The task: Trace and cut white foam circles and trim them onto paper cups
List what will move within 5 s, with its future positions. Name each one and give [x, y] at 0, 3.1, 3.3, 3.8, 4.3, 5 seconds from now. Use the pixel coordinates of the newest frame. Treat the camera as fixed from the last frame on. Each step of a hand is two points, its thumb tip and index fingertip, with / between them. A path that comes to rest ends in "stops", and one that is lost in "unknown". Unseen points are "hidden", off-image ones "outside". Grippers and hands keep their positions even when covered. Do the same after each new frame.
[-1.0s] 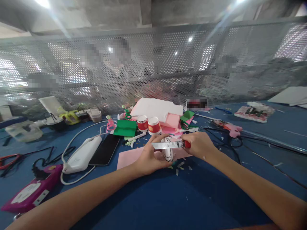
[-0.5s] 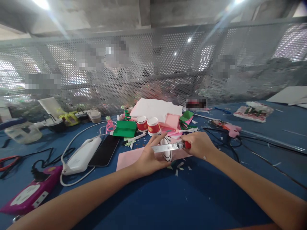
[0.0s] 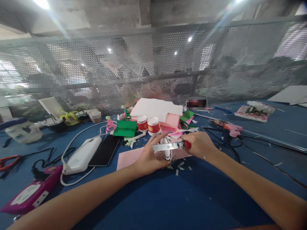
red and black utility knife: [186, 145] [183, 146] [184, 147] [185, 146] [183, 148] [190, 133]
left hand: [172, 162]/[169, 134] [171, 162]/[169, 140] [170, 163]/[169, 138] [167, 161]/[168, 136] [167, 164]/[171, 139] [168, 157]/[161, 132]
right hand: [186, 146]/[186, 146] [184, 147]/[182, 147] [185, 147]/[183, 147] [186, 147]/[185, 147] [182, 149]/[182, 149] [185, 134]/[185, 133]

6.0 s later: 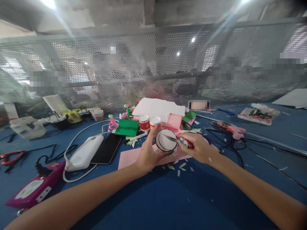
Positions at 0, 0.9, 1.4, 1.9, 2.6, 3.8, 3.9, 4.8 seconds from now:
red and black utility knife: [187, 143] [190, 136] [187, 139] [193, 136] [189, 138] [189, 138] [189, 138] [190, 134]
left hand: [171, 152]/[159, 125] [156, 132]/[158, 138] [169, 150]/[165, 133] [167, 148]/[163, 131] [169, 146]/[161, 129] [171, 151]/[167, 132] [171, 151]/[167, 132] [167, 154]/[169, 134]
right hand: [179, 144]/[175, 140] [177, 137]/[180, 142] [178, 139]/[177, 137] [181, 136]/[175, 132] [182, 139]/[178, 133] [181, 138]/[176, 136] [181, 138]/[176, 136] [183, 136]/[179, 138]

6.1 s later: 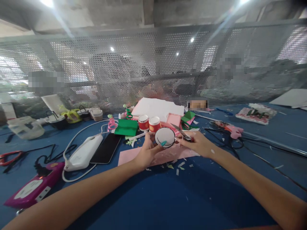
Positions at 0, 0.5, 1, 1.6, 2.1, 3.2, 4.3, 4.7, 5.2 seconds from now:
paper cup with white foam circle: [165, 138] [167, 137] [167, 144] [162, 145] [159, 142] [160, 141] [164, 147] stops
red and black utility knife: [187, 137] [188, 134] [187, 137] [192, 134] [183, 143] [184, 144] [183, 146] [186, 144] [181, 144]
left hand: [166, 143]/[158, 134] [166, 142]/[168, 146] [172, 156]/[163, 126] [173, 155]/[165, 132] [170, 147]/[163, 131] [171, 148]/[165, 140] [174, 156]/[170, 139] [174, 154]/[169, 137] [172, 154]/[168, 139]
right hand: [177, 139]/[177, 143] [178, 136]/[173, 132] [176, 139]/[176, 142] [183, 134]/[186, 139] [179, 146]/[179, 145] [179, 146]/[179, 145] [178, 149]/[181, 148] [181, 147]/[182, 147] [176, 147]/[179, 147]

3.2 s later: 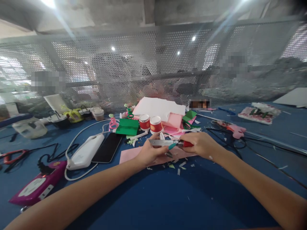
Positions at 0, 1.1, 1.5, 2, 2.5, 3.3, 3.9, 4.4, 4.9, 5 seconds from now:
paper cup with white foam circle: [161, 141] [165, 147] [164, 144] [165, 146] [166, 147] stops
left hand: [173, 148]/[167, 139] [176, 156]/[171, 138] [176, 154]/[170, 136] [174, 154]/[170, 139] [176, 158]/[172, 138] unknown
right hand: [181, 146]/[181, 145] [180, 148]/[183, 147] [182, 146]/[183, 147] [178, 146]/[181, 147] [177, 147]/[181, 148] [180, 148]/[181, 148] [181, 149]/[182, 149] [179, 149]/[183, 150] [179, 145]/[184, 147] [180, 140]/[186, 142]

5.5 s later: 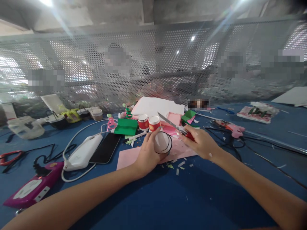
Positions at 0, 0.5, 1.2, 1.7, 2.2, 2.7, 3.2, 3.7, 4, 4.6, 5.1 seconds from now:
paper cup with white foam circle: [163, 144] [165, 145] [166, 146] [165, 144] [160, 139] [159, 139] [159, 138] [159, 138] [163, 140] [164, 138] [160, 141]
red and black utility knife: [188, 134] [187, 137] [185, 141] [188, 137] [192, 131] [190, 141] [189, 145] [190, 135] [185, 140] [187, 137] [180, 147]
left hand: [168, 152]/[161, 129] [170, 156]/[161, 129] [170, 156]/[162, 131] [169, 155]/[161, 130] [166, 149]/[157, 127] [166, 147]/[155, 129] [165, 147]/[155, 129] [163, 147]/[153, 125] [165, 150]/[153, 122] [171, 154]/[157, 126] [168, 150]/[158, 128]

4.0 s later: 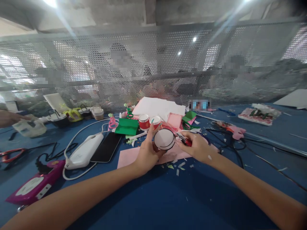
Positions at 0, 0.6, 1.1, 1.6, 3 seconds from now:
red and black utility knife: [186, 141] [188, 138] [181, 148] [192, 140] [188, 155]
left hand: [166, 151]/[154, 123] [172, 155]/[158, 126] [169, 151]/[159, 129] [165, 154]/[160, 125] [155, 159]/[170, 138]
right hand: [176, 142]/[175, 139] [177, 141]/[184, 145] [171, 152]/[176, 154] [183, 133]/[187, 143] [175, 141]/[177, 149]

